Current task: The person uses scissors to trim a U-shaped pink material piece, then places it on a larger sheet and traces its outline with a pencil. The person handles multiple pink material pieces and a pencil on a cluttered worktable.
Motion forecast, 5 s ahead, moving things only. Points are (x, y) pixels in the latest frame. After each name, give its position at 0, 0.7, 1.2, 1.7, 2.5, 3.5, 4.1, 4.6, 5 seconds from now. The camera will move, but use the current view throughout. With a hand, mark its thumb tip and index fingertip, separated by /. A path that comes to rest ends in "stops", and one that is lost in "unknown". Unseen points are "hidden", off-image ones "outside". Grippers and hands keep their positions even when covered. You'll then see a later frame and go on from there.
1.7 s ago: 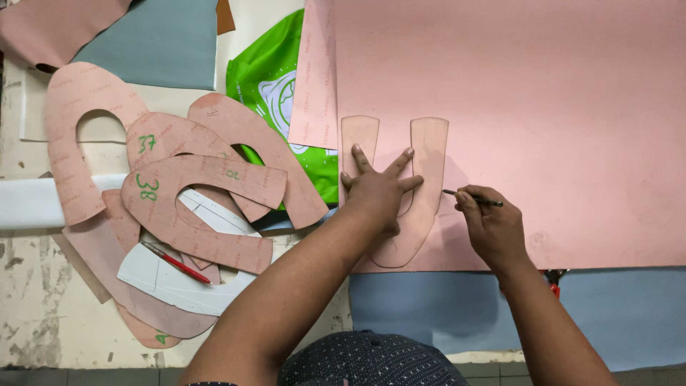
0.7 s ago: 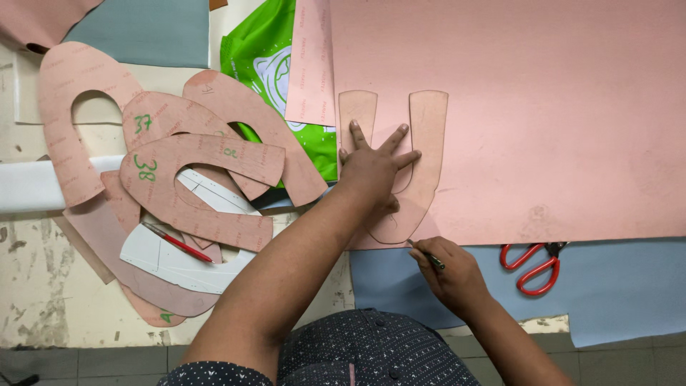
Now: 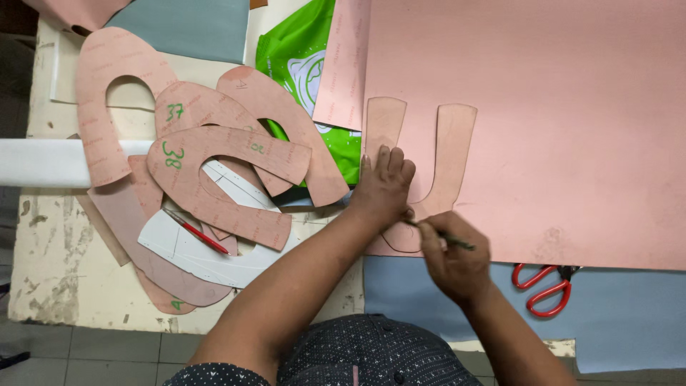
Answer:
U-shaped pink template: (424, 212) (448, 185) (433, 221) (430, 216) (417, 219) (476, 232) (439, 230) (407, 223) (403, 221)
dark pencil: (441, 235) (385, 198) (379, 144) (384, 91) (470, 161) (537, 223) (504, 211) (462, 200) (457, 198)
left hand: (408, 214)/(406, 165) (426, 223)/(433, 193) (416, 194)/(411, 167) (397, 199)/(399, 146) (412, 219)/(392, 158) (395, 230)/(389, 196) (386, 226)/(377, 191) (377, 213)/(371, 178) (371, 217)/(367, 178)
right hand: (421, 224)/(424, 225) (374, 210)/(382, 210) (366, 151)/(372, 152) (366, 93)/(369, 100) (452, 166)/(475, 154) (515, 214)/(521, 224) (484, 210)/(486, 209) (443, 200)/(459, 193) (439, 200)/(454, 194)

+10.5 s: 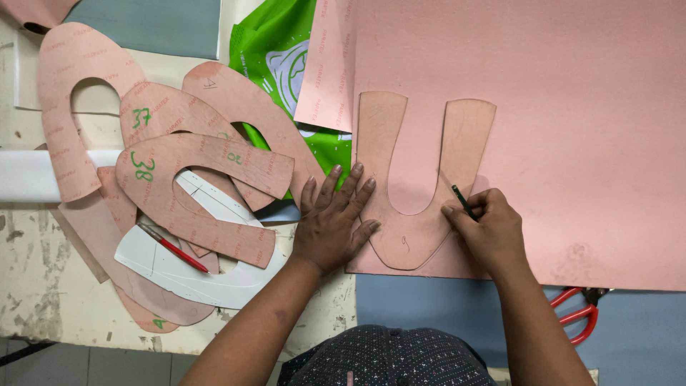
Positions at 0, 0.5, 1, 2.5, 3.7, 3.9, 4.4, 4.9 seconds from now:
dark pencil: (464, 204) (463, 204) (463, 205) (461, 206) (470, 192) (450, 177) (435, 173) (423, 199)
right hand: (447, 207)/(468, 210) (446, 209)/(467, 211) (445, 209)/(470, 211) (443, 211)/(468, 211) (463, 181)/(448, 186) (436, 179)/(432, 165) (417, 172)/(415, 157) (408, 198)/(407, 188)

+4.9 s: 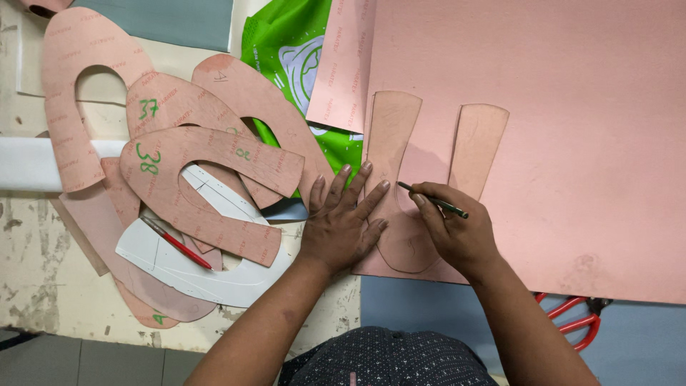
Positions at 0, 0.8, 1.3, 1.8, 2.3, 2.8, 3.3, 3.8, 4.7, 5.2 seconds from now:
dark pencil: (433, 199) (446, 217) (433, 199) (463, 180) (486, 180) stops
right hand: (418, 198)/(417, 188) (431, 217)/(428, 211) (418, 201)/(416, 193) (446, 173)/(443, 170) (457, 208)/(489, 163) stops

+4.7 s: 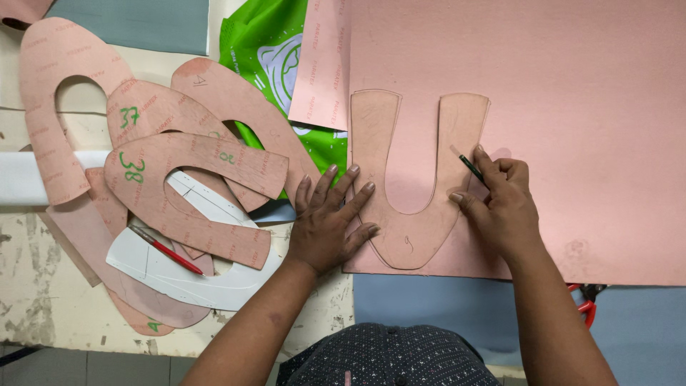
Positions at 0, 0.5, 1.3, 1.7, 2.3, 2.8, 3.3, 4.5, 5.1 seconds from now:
dark pencil: (474, 170) (478, 169) (478, 169) (478, 170) (493, 175) (501, 178) (496, 178) (477, 197) (478, 201)
right hand: (451, 198)/(477, 152) (450, 196)/(478, 150) (451, 197)/(479, 151) (450, 198)/(479, 152) (473, 183)/(488, 158) (468, 173)/(470, 161) (468, 172)/(466, 160) (450, 190)/(452, 183) (450, 197)/(453, 192)

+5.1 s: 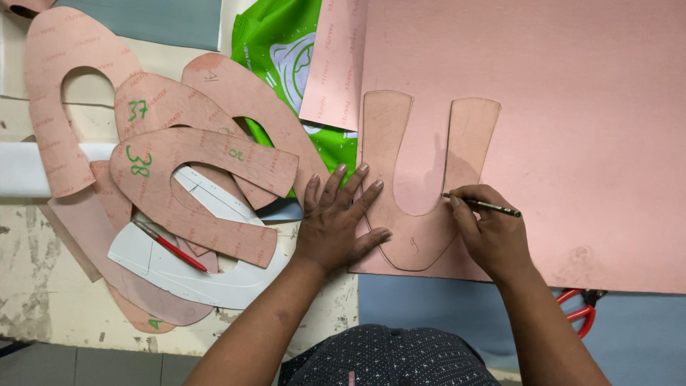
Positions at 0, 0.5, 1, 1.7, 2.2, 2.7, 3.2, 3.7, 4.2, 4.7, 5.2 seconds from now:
U-shaped pink template: (415, 231) (414, 231) (413, 231) (414, 231) (412, 231) (411, 231) (413, 230) (510, 207) (475, 223) (432, 236) (427, 247)
dark pencil: (482, 205) (476, 216) (471, 217) (483, 198) (472, 223) (467, 223) (517, 185) (622, 196) (583, 195) (506, 191) (494, 201)
left hand: (389, 237)/(378, 186) (389, 237)/(377, 186) (388, 238)/(378, 186) (387, 237)/(377, 186) (387, 237)/(375, 186) (386, 237)/(374, 186) (386, 238)/(375, 184) (376, 228)/(362, 174) (373, 224)/(371, 194) (412, 277)/(422, 220) (409, 294)/(416, 231)
right hand: (455, 200)/(457, 195) (448, 213)/(449, 207) (444, 216)/(445, 211) (455, 187)/(457, 177) (445, 220)/(445, 213) (441, 221)/(439, 213) (496, 200)/(487, 182) (593, 195)/(596, 195) (553, 200)/(556, 197) (486, 200)/(497, 203) (478, 214)/(492, 217)

